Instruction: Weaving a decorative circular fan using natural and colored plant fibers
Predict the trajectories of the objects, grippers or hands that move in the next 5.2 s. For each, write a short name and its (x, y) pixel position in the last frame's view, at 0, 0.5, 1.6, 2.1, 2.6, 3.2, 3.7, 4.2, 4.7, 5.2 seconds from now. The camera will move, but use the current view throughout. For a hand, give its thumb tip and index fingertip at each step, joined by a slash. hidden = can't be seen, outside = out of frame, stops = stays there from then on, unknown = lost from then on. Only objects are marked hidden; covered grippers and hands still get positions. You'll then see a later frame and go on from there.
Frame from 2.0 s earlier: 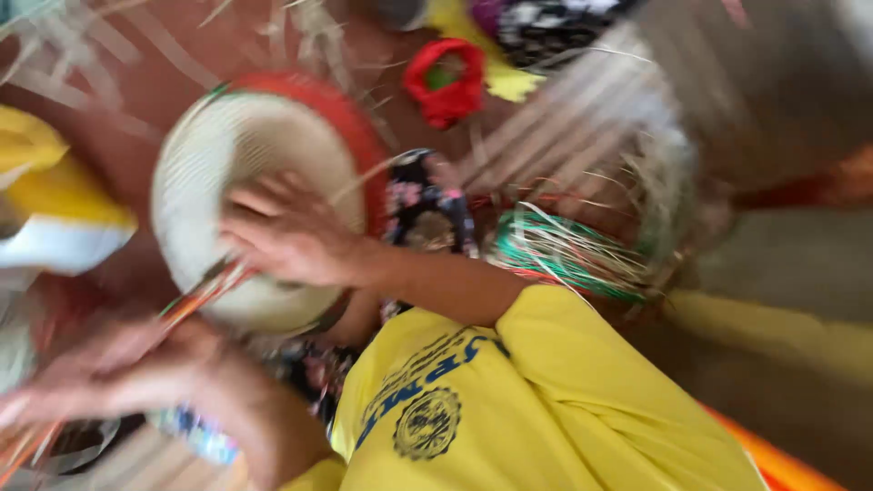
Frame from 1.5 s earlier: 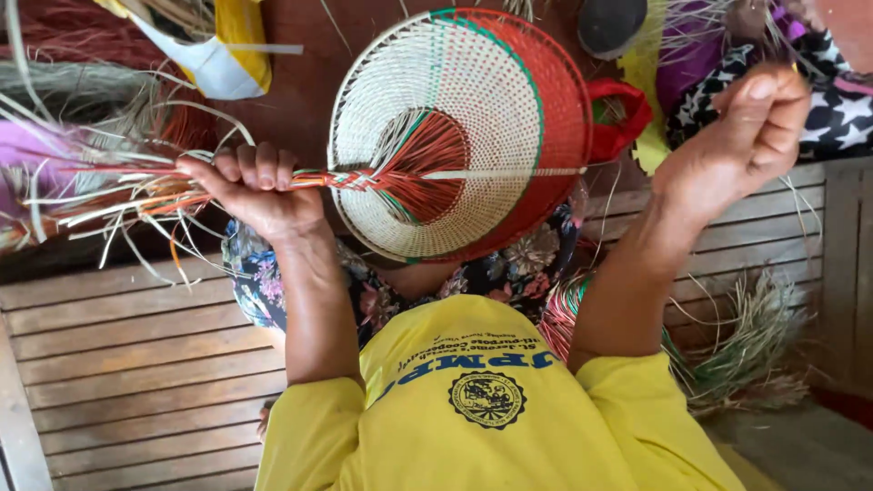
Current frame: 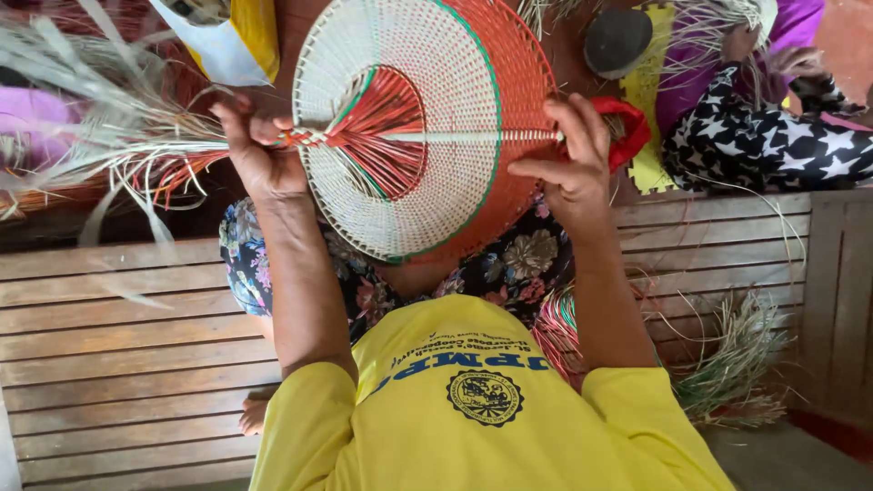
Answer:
round woven cream and orange fan with loose fiber ends: (416, 132) (405, 113) (392, 240) (411, 252) (412, 242) (403, 263) (385, 249) (387, 255) (379, 250) (387, 246)
left hand: (219, 109)/(242, 100) (177, 103)/(205, 98) (304, 99)/(323, 129) unknown
right hand: (543, 150)/(509, 168) (463, 175)/(463, 147) (397, 176)/(399, 131) (381, 206)/(397, 187) (384, 194)/(388, 166) (380, 225)/(386, 200) (356, 191)/(362, 176) (392, 186)/(386, 188) (381, 173)/(376, 165) (380, 149)/(356, 145)

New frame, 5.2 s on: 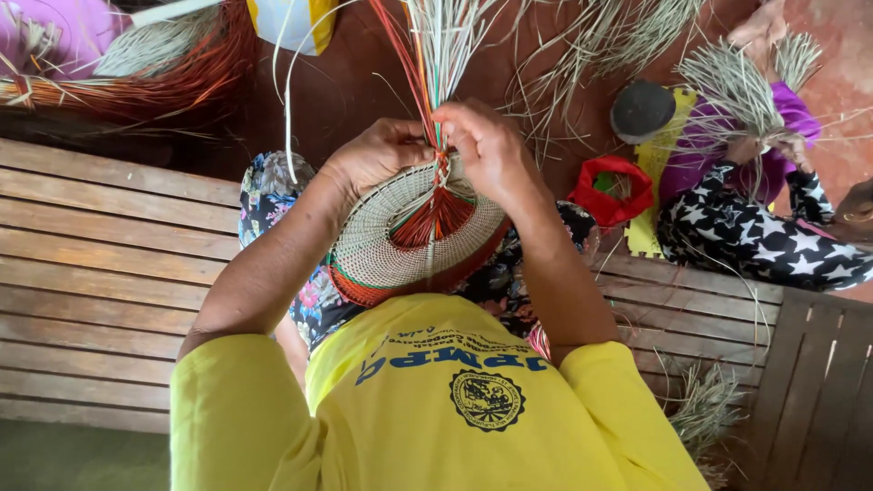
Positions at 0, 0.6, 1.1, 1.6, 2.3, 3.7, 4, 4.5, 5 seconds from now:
left hand: (440, 157)/(448, 136) (438, 159)/(447, 137) (429, 161)/(438, 141) (425, 157)/(430, 144) (431, 172)/(440, 155) (434, 164)/(441, 153) (426, 159)/(428, 162) (433, 160)/(440, 151) (424, 155)/(428, 154)
right hand: (454, 132)/(436, 122) (432, 146)/(439, 133) (441, 142)/(437, 138) (432, 185)/(431, 189) (444, 148)/(430, 138) (439, 129)/(435, 137) (419, 136)/(433, 126) (443, 139)/(441, 144) (452, 170)/(446, 165)

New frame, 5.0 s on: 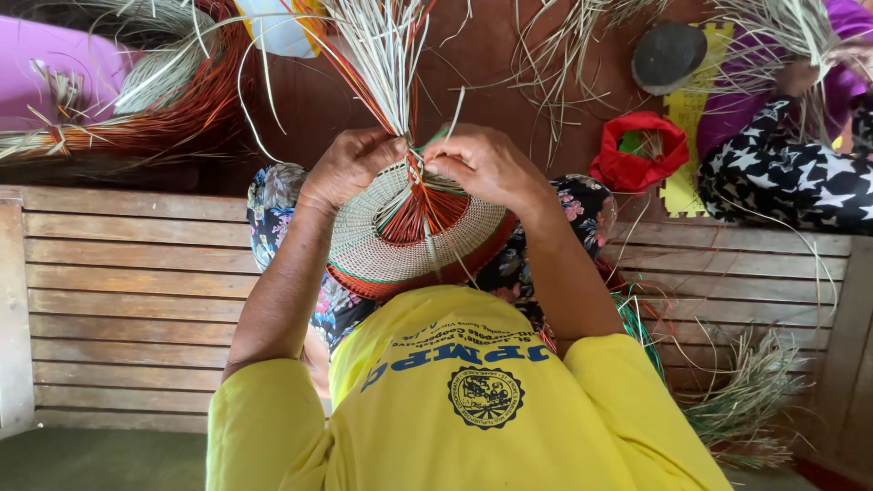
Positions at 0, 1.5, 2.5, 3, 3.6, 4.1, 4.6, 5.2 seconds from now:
round woven cream and orange fan with loose fiber ends: (420, 220) (445, 223) (452, 224) (450, 225) (455, 221) stops
left hand: (405, 150)/(410, 147) (431, 158)/(441, 149) (442, 171)/(447, 161) (447, 165)/(455, 155) (432, 159)/(439, 152) (444, 157)/(446, 161) (436, 160)/(440, 157) (444, 169)/(452, 164)
right hand: (430, 163)/(423, 159) (442, 175)/(428, 169) (454, 146)/(431, 135) (436, 129)/(428, 115) (469, 181)/(463, 183) (469, 177)/(462, 166) (449, 175)/(440, 166) (430, 131)/(441, 128)

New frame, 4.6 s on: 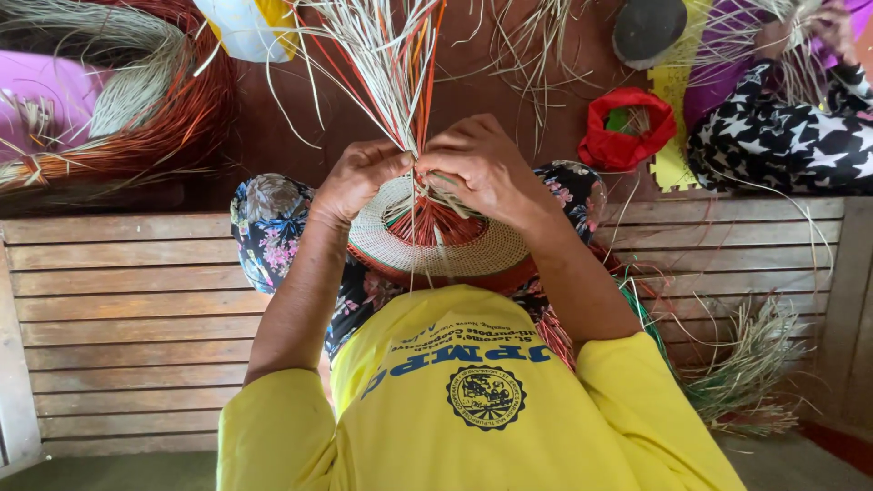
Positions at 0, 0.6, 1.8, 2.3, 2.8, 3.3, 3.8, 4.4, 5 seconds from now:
right hand: (424, 175)/(413, 167) (399, 133)/(411, 129) (433, 137)/(431, 139) (436, 138)/(436, 132) (430, 139)/(416, 138) (426, 137)/(427, 132) (433, 136)/(427, 133) (431, 135)/(436, 138) (434, 143)/(434, 141)

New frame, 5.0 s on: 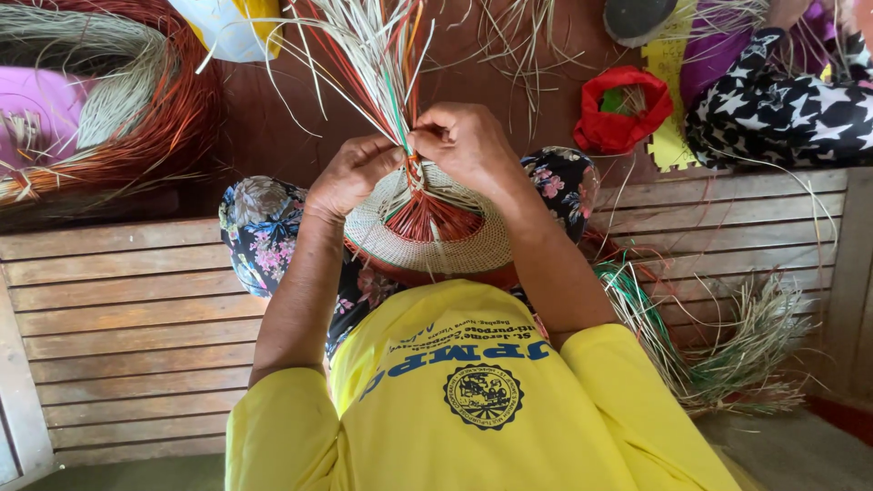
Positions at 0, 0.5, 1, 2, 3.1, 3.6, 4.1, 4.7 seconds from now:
round woven cream and orange fan with loose fiber ends: (432, 220) (435, 221) (442, 224) (445, 232) (452, 233) (449, 233) (461, 229) (461, 227)
left hand: (410, 152)/(417, 150) (410, 161)/(419, 144) (407, 159)/(410, 157) (397, 166)/(408, 136) (418, 163)/(424, 147) (416, 172)/(425, 143) (430, 156)/(433, 144) (435, 162)/(435, 141)
right hand: (416, 139)/(416, 137) (405, 145)/(401, 147) (384, 224)/(375, 225) (410, 142)/(392, 135) (391, 209)/(389, 215) (427, 167)/(411, 165) (416, 135)/(421, 130) (437, 152)/(415, 139)

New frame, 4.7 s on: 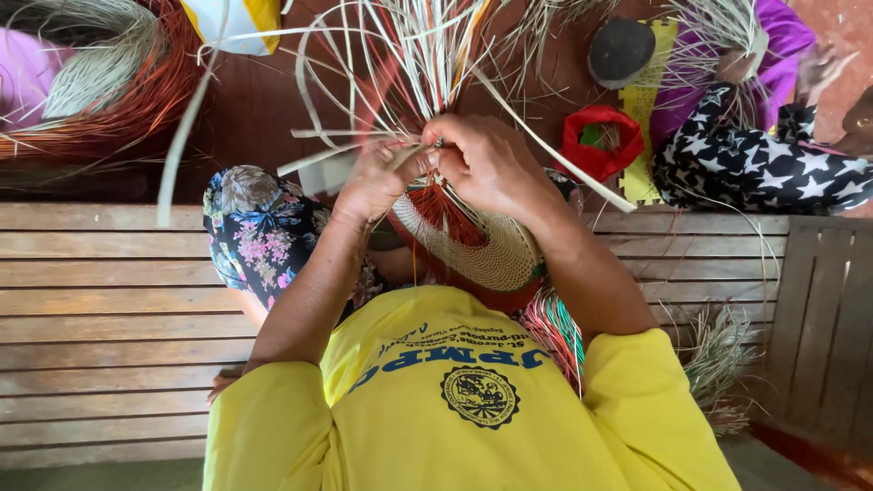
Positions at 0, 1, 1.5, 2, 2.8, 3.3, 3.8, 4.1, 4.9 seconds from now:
round woven cream and orange fan with loose fiber ends: (461, 228) (450, 222) (454, 232) (443, 242) (445, 231) (445, 227) (444, 232) (443, 228) (429, 226)
left hand: (439, 164)/(441, 144) (414, 147)/(422, 126) (415, 151)/(428, 129) (406, 152)/(415, 132) (403, 148)/(410, 127) (407, 141)/(414, 118) (409, 143)/(421, 128) (409, 150)/(417, 135) (398, 135)/(408, 112)
right hand: (446, 152)/(427, 138) (446, 146)/(432, 144) (434, 213)/(426, 211) (443, 216)/(424, 198) (430, 119)/(429, 110) (431, 117)/(429, 114) (419, 210)/(414, 210) (440, 138)/(424, 134) (416, 120)/(404, 112)

